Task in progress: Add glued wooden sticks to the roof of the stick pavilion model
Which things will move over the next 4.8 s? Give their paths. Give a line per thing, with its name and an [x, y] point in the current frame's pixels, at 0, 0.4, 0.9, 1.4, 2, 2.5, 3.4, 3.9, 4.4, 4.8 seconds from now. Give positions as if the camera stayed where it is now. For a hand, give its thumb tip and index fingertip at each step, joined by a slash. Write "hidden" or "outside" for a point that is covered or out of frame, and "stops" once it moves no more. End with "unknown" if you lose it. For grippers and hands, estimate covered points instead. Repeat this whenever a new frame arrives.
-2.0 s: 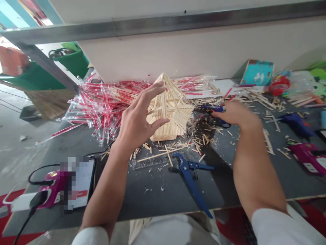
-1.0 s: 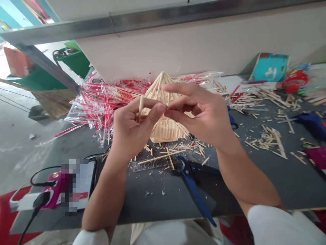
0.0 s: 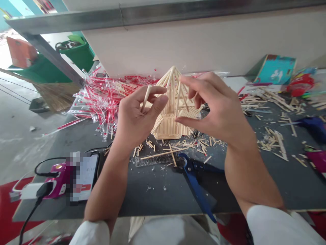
short plain wooden stick: [146, 99] [148, 96] [158, 98] [162, 99] [160, 97] stops
left hand: [167, 97]/[166, 95] [163, 99]/[158, 84] [169, 100]/[168, 89] [171, 100]/[167, 94] [174, 100]/[166, 95] stops
right hand: [176, 120]/[173, 83] [173, 117]/[172, 78] [176, 114]/[173, 79] [176, 114]/[171, 80] [177, 110]/[171, 81] [177, 112]/[170, 82] [178, 110]/[176, 81] [177, 113]/[173, 82] [176, 111]/[172, 84] [180, 112]/[174, 85]

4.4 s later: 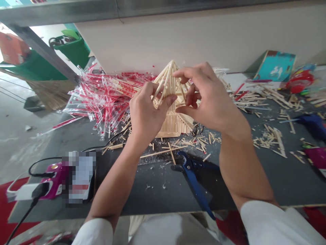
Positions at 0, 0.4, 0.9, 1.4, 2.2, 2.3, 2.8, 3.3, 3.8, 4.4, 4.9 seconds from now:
short plain wooden stick: [157, 91] [158, 91] [158, 90] [158, 90] [158, 91] [158, 91] [159, 91] [158, 91] [157, 95] [146, 94] [144, 99]
left hand: [171, 97]/[164, 94] [172, 97]/[164, 94] [171, 97]/[165, 94] [172, 98]/[164, 94] [172, 97]/[163, 97] [172, 97]/[163, 97] [170, 98]/[162, 98] [172, 98]/[163, 97] [175, 111]/[164, 99] [160, 110]/[158, 94] [156, 107]/[156, 101]
right hand: [176, 108]/[171, 79] [179, 110]/[173, 80] [180, 109]/[173, 80] [179, 109]/[173, 79] [176, 113]/[173, 78] [175, 112]/[173, 79] [178, 111]/[173, 79] [179, 96]/[181, 77] [180, 94]/[184, 89] [176, 103]/[174, 86] [167, 110]/[163, 111]

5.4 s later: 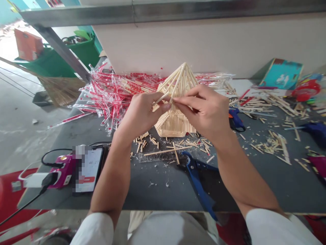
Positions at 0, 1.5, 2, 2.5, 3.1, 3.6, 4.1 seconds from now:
left hand: [167, 106]/[170, 103] [173, 110]/[169, 107] [173, 110]/[167, 110] [175, 110]/[168, 109] [174, 110]/[172, 104] stops
right hand: [179, 104]/[173, 101] [168, 93]/[173, 96] unknown

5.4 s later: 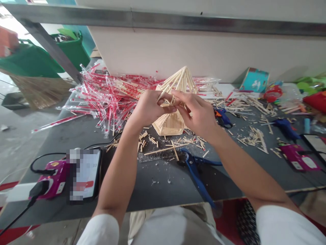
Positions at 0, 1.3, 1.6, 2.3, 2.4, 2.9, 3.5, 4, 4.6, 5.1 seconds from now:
right hand: [181, 106]/[171, 93] [175, 98]/[166, 84] [172, 97]/[165, 82] [189, 98]/[188, 81] [188, 101]/[188, 82] [189, 102]/[181, 89] [187, 98]/[182, 83] [190, 97]/[184, 80] [189, 97]/[185, 75] [189, 98]/[185, 73]

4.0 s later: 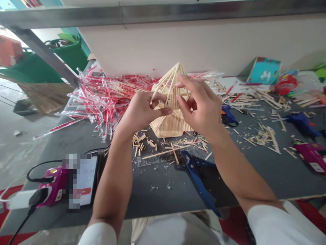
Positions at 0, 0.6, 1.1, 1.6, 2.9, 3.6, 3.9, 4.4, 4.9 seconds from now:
right hand: [185, 97]/[175, 79] [184, 98]/[175, 73] [183, 99]/[175, 71] [183, 99]/[174, 74] [181, 100]/[179, 69] [182, 98]/[174, 75] [183, 96]/[183, 71] [181, 87]/[173, 60] [182, 78]/[173, 65]

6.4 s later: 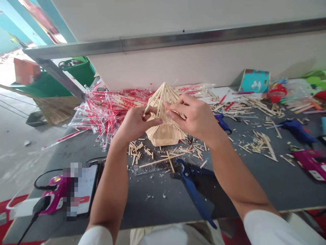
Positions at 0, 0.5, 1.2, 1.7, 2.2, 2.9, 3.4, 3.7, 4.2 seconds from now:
short plain wooden stick: [147, 109] [140, 109] [139, 111] [146, 110] stops
left hand: [161, 121]/[157, 117] [157, 121]/[154, 109] [152, 120]/[152, 115] [156, 119]/[157, 115] stops
right hand: [170, 112]/[165, 107] [196, 123]/[190, 129] [168, 121]/[165, 122] [165, 122]/[163, 118] [167, 122]/[164, 113] [170, 119]/[169, 124] [166, 121]/[168, 119] [165, 122]/[166, 117] [166, 122]/[164, 115]

